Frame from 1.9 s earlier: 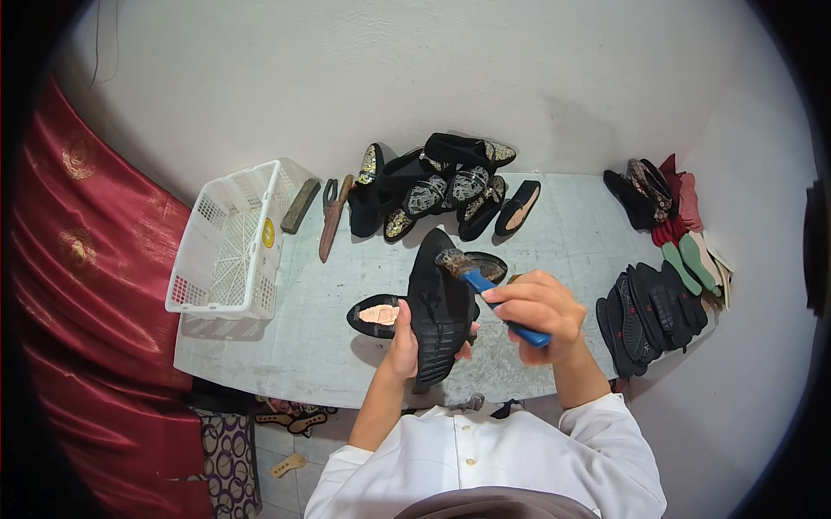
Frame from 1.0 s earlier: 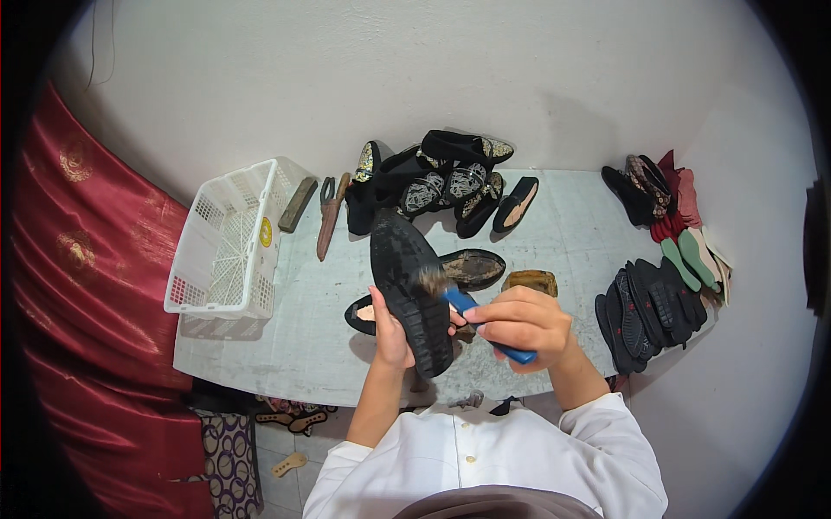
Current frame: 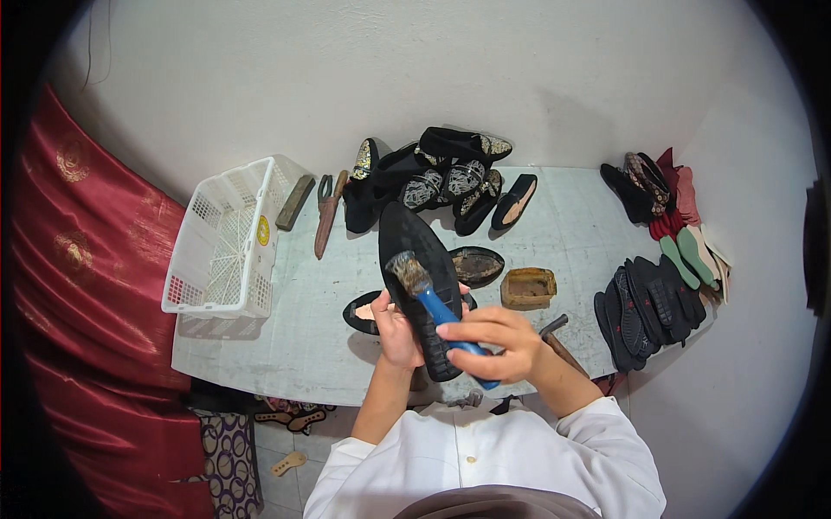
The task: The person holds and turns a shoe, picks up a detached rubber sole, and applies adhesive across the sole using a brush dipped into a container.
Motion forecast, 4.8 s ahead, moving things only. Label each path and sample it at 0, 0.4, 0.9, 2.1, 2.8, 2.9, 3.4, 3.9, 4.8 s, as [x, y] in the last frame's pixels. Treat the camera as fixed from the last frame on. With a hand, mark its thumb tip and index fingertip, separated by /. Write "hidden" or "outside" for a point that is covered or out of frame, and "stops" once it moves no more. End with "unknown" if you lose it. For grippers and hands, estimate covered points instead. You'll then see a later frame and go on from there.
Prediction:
black rubber shoe sole: [421, 283] [422, 283] [423, 288] [419, 293] [408, 292] [404, 293] [424, 301] [429, 303] [421, 300]
blue-handled glue brush: [441, 315] [438, 333] [460, 332] [456, 348] [467, 336] [452, 356] [488, 309] [489, 312] [488, 320]
left hand: [378, 286]/[446, 275] [379, 286]/[448, 278] [378, 289]/[447, 281] [381, 295]/[445, 289] [365, 304]/[422, 280] [369, 302]/[428, 279] [381, 309]/[448, 299] stops
right hand: [461, 360]/[458, 357] [465, 375]/[455, 371] [483, 367]/[476, 361] [480, 383]/[472, 378] [480, 375]/[474, 362] [475, 386]/[466, 375] [495, 344]/[495, 329] [500, 348]/[496, 334] [500, 349]/[499, 332]

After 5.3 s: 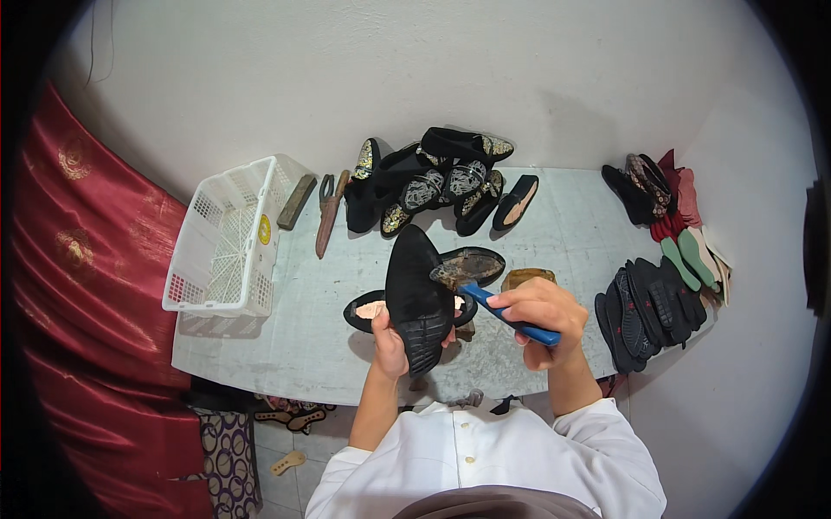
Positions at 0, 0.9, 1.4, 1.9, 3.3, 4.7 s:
black rubber shoe sole: [419, 300] [420, 300] [419, 300] [427, 301] [409, 296] [388, 288]
blue-handled glue brush: [495, 304] [496, 293] [494, 292] [495, 278] [495, 305] [456, 330]
left hand: [378, 307]/[443, 297] [375, 309]/[441, 299] [376, 308]/[440, 299] [385, 308]/[449, 299] [369, 305]/[432, 295] [347, 304]/[408, 275]
right hand: [501, 331]/[510, 312] [491, 311]/[516, 287] [485, 311]/[510, 286] [491, 312]/[518, 285] [486, 333]/[505, 314] [466, 368]/[465, 351]

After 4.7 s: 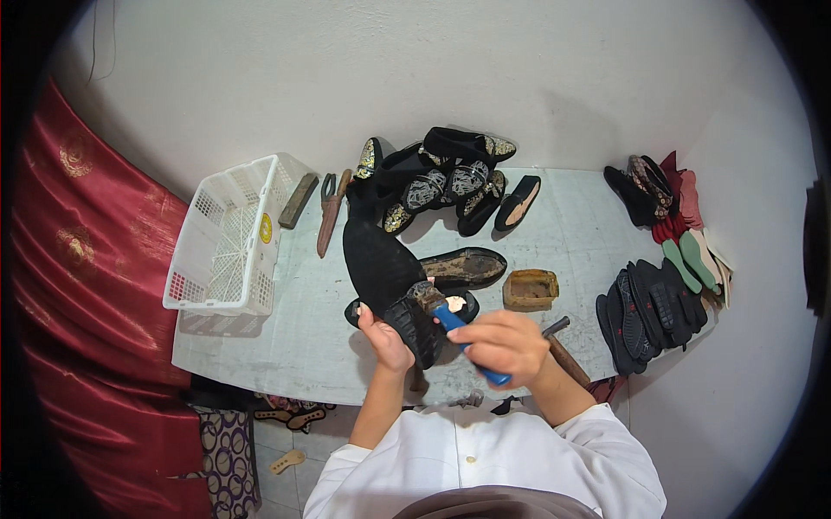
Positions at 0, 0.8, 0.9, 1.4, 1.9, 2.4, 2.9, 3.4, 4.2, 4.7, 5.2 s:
black rubber shoe sole: [390, 288] [391, 289] [395, 288] [391, 293] [392, 295] [403, 298] [422, 301] [408, 281] [403, 279] stops
blue-handled glue brush: [458, 331] [461, 325] [445, 343] [476, 306] [468, 320] [469, 299] [479, 287] [450, 315] [451, 340] [456, 339] [458, 331]
left hand: [349, 304]/[409, 275] [354, 310]/[406, 280] [357, 309]/[409, 282] [353, 306]/[413, 284] [351, 304]/[408, 286] [363, 302]/[424, 298] [382, 300]/[443, 301] [364, 289]/[422, 279] [370, 283]/[424, 273] [364, 281]/[421, 269] [366, 275]/[423, 260]
right hand: [467, 369]/[467, 352] [470, 363]/[468, 341] [459, 379]/[453, 361] [489, 339]/[492, 322] [484, 345]/[477, 329] [479, 325]/[482, 315] [484, 322]/[492, 305] [461, 356]/[456, 335] [464, 374]/[455, 353] [472, 376]/[462, 355] [476, 371]/[467, 353]

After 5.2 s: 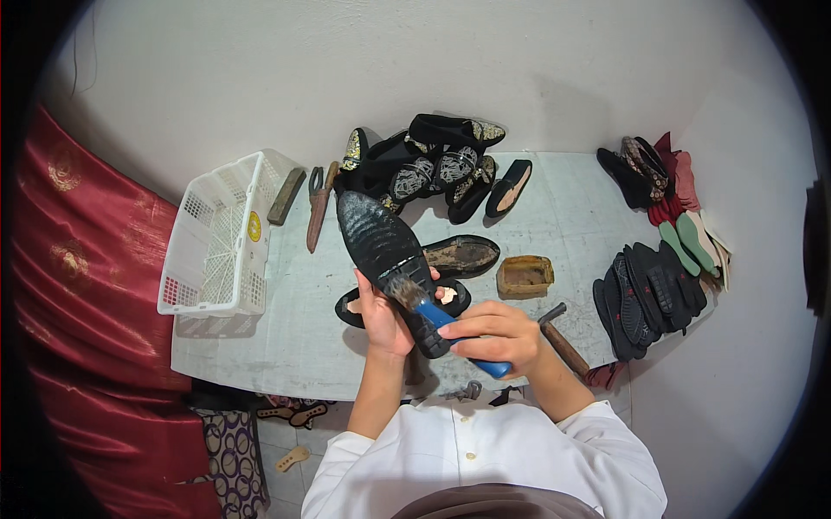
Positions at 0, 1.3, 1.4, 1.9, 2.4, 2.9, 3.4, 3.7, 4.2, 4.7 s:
black rubber shoe sole: [392, 267] [376, 262] [374, 263] [389, 275] [411, 270] [412, 267] [416, 270] [418, 271] [422, 273] [424, 275]
blue-handled glue brush: [447, 326] [477, 344] [495, 331] [551, 268] [535, 273] [549, 274] [536, 284] [461, 326] [465, 324] [465, 316]
left hand: [352, 271]/[410, 252] [331, 260]/[376, 227] [329, 262]/[375, 230] [357, 276]/[389, 249] [376, 282]/[423, 257] [377, 282]/[438, 271] [384, 283]/[438, 268] [385, 287]/[440, 273] [393, 286]/[441, 271] [397, 286]/[432, 267]
right hand: [467, 366]/[457, 349] [496, 365]/[484, 352] [516, 347]/[506, 337] [568, 272]/[562, 261] [546, 281]/[540, 266] [559, 283]/[554, 267] [546, 308]/[549, 298] [473, 362]/[469, 346] [485, 351]/[481, 334] [475, 356]/[465, 329]

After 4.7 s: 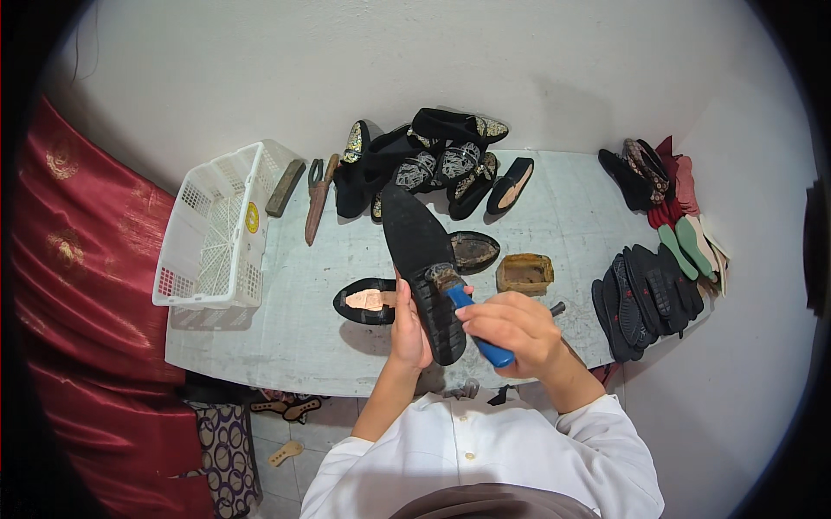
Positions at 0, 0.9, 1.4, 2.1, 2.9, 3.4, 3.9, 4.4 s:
black rubber shoe sole: [426, 270] [420, 267] [408, 269] [394, 267] [390, 268] [386, 268] [382, 265] [376, 267]
blue-handled glue brush: [470, 313] [486, 305] [488, 327] [471, 320] [484, 289] [472, 296] [467, 306] [474, 324]
left hand: [399, 281]/[434, 262] [387, 282]/[439, 270] [379, 277]/[421, 253] [368, 280]/[403, 251] [361, 288]/[394, 259] [359, 282]/[394, 252] [354, 278]/[389, 248] [345, 282]/[384, 250]
right hand: [478, 354]/[470, 326] [494, 334]/[492, 317] [493, 349]/[489, 334] [483, 345]/[478, 332] [493, 306]/[505, 282] [476, 311]/[489, 289] [471, 315]/[481, 295] [472, 331]/[482, 315]

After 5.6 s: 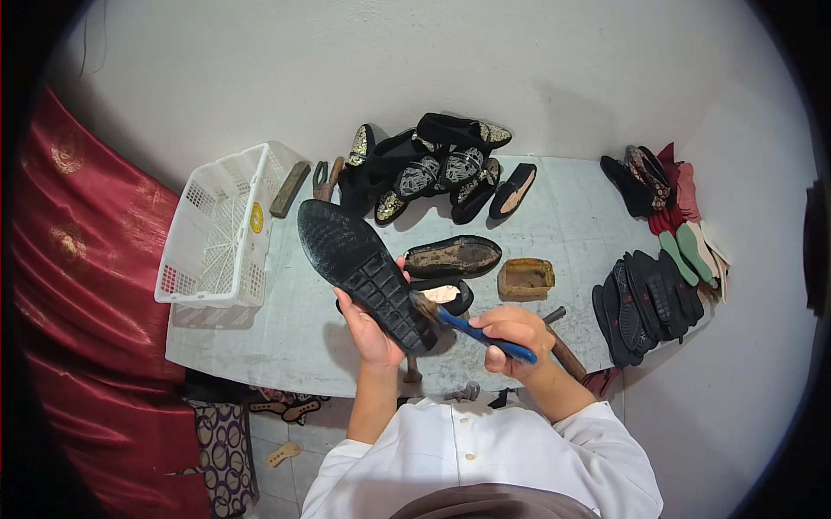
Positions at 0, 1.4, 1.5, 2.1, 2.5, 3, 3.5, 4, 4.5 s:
black rubber shoe sole: [364, 272] [351, 277] [350, 277] [352, 280] [351, 280] [354, 278] [363, 281] [357, 282] [353, 285]
blue-handled glue brush: [473, 330] [483, 334] [486, 335] [465, 364] [462, 357] [443, 359] [458, 359] [455, 361] [476, 329]
left hand: [333, 289]/[369, 256] [319, 290]/[356, 258] [317, 291]/[353, 257] [318, 294]/[352, 259] [319, 296]/[354, 261] [327, 297]/[366, 265] [335, 295]/[370, 263] [327, 296]/[363, 265] [322, 295]/[355, 264]
right hand: [471, 342]/[484, 329] [483, 342]/[495, 329] [483, 347]/[494, 334] [468, 365]/[478, 350] [463, 355]/[475, 343] [442, 372]/[450, 356] [450, 366]/[459, 353] [448, 367]/[457, 356] [475, 332]/[485, 325]

